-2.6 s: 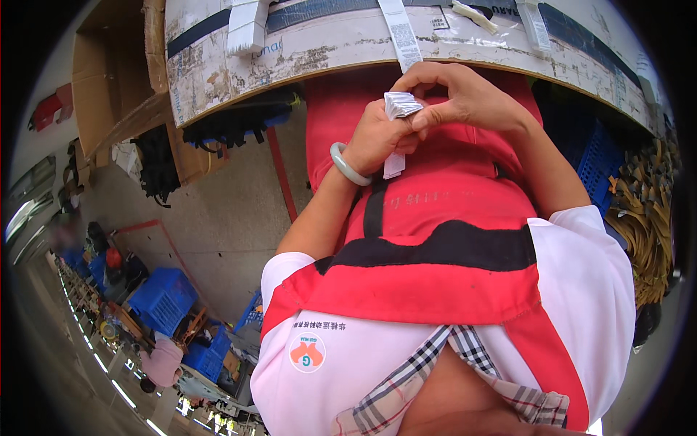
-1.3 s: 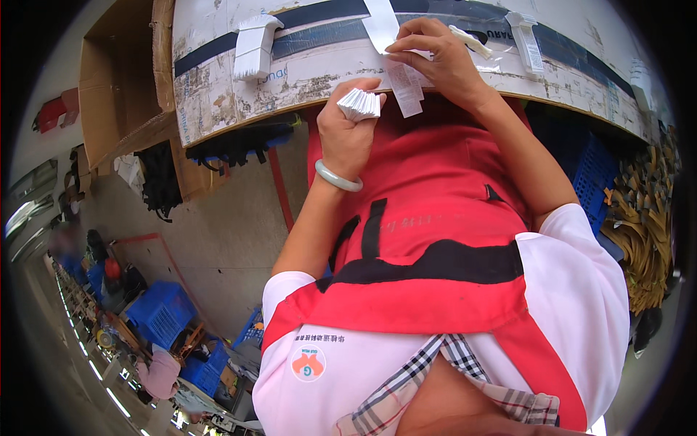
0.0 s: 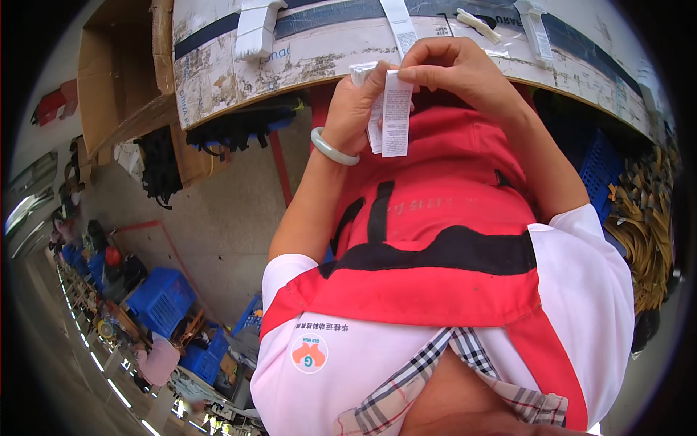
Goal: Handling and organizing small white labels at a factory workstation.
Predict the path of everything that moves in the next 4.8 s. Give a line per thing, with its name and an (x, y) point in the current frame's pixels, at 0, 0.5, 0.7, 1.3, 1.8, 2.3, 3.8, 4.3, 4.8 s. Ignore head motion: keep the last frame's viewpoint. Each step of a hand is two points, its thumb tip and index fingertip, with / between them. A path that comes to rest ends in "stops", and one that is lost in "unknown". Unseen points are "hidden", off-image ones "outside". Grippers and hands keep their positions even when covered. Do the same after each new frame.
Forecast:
bundle of folded white labels: (368, 82) (362, 71) (367, 67) (364, 75) (367, 77) (369, 88) (395, 122) (393, 116) (396, 115)
white printed care label: hidden (407, 41) (397, 66) (396, 85) (400, 91) (394, 117) hidden hidden hidden
left hand: (383, 69)/(401, 77) (391, 71)/(387, 61) (384, 68)/(384, 52) (386, 79)/(388, 63) (393, 76)/(392, 67) (385, 73)/(409, 86) (423, 125)/(424, 127) stops
right hand: (411, 83)/(410, 87) (410, 33)/(405, 25) (405, 56)/(398, 48) (410, 66)/(402, 61) (410, 71)/(405, 66) (404, 83)/(398, 81) (408, 117)/(403, 110) (418, 109)/(415, 107) (410, 93)/(407, 86)

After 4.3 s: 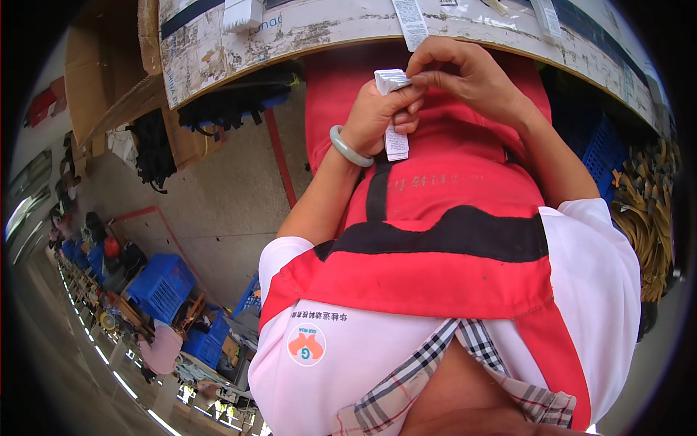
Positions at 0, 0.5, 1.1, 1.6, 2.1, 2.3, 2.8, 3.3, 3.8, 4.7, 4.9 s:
bundle of folded white labels: (392, 83) (395, 82) (360, 39) (361, 43) (358, 47) (360, 48) (366, 50) (353, 41) (357, 31) (351, 43) (364, 52)
white printed care label: hidden hidden (393, 31) (401, 40) (399, 55) (399, 57) (391, 82) hidden hidden hidden hidden
white printed care label: hidden hidden hidden hidden hidden hidden hidden (401, 12) (391, 25) (411, 84) (394, 83)
left hand: (418, 86)/(418, 91) (423, 88)/(423, 94) (383, 34)/(378, 22) (395, 40)/(389, 29) (393, 42)/(390, 34) (394, 44)/(390, 37) (381, 40)/(403, 48) (388, 39)/(387, 28) (385, 26)/(377, 15) (384, 36)/(390, 36) (391, 41)/(404, 45)
right hand: (420, 75)/(416, 73) (410, 59)/(408, 52) (410, 12)/(400, 4) (412, 32)/(405, 23) (412, 38)/(406, 35) (411, 39)/(405, 38) (398, 45)/(393, 48) (406, 2)/outside (406, 14)/(399, 1) (412, 52)/(408, 54) (397, 47)/(396, 47)

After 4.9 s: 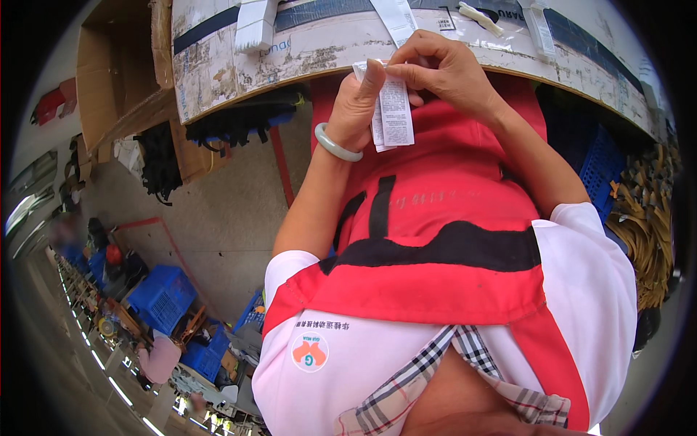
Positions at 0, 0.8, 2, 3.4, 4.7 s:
bundle of folded white labels: (367, 78) (365, 68) (366, 61) (371, 69) (361, 70)
white printed care label: hidden (411, 43) (414, 45) (411, 48) (400, 79)
left hand: (392, 68)/(404, 71) (396, 67)/(396, 65) (392, 60)/(393, 55) (398, 70)/(398, 64) (391, 70)/(387, 55)
right hand: (398, 74)/(397, 74) (401, 27)/(403, 22) (418, 18)/(415, 19) (418, 23)/(420, 18) (412, 61)/(406, 55)

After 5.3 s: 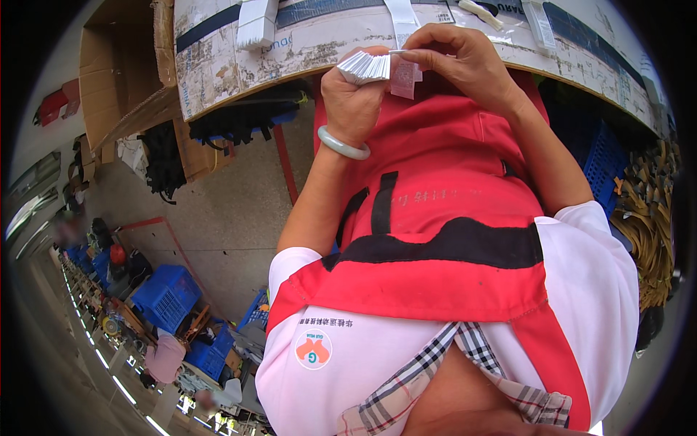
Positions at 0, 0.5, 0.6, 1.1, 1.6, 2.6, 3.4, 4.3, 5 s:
bundle of folded white labels: (365, 68) (367, 65) (363, 66) (375, 82) (362, 74) (364, 71) (367, 74) (376, 79) (387, 94)
white printed care label: (403, 76) (406, 76) (417, 97) (395, 119) hidden hidden hidden hidden hidden
white printed care label: hidden hidden hidden (406, 37) (406, 37) (402, 71) (404, 82) (395, 113) hidden
left hand: (394, 63)/(391, 52) (394, 65)/(396, 59) (391, 61)/(396, 61) (394, 71)/(406, 69) (386, 67)/(395, 68) (393, 71)/(389, 57) (396, 74)/(393, 60) (401, 74)/(413, 78) (413, 101)/(414, 98)
right hand: (412, 55)/(408, 52) (409, 58)/(410, 56) (418, 78)/(418, 80) (448, 24)/(446, 14) (445, 11)/(449, 6) (411, 60)/(408, 53) (411, 68)/(411, 65) (403, 71)/(401, 74) (409, 105)/(390, 73)

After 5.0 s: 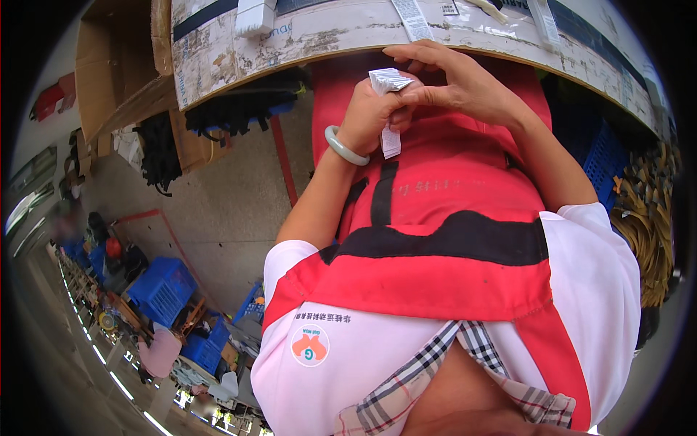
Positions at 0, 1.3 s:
bundle of folded white labels: (389, 83) outside
white printed care label: (413, 20) outside
left hand: (415, 90)/(416, 88) outside
right hand: (412, 94)/(393, 62) (425, 7)/outside

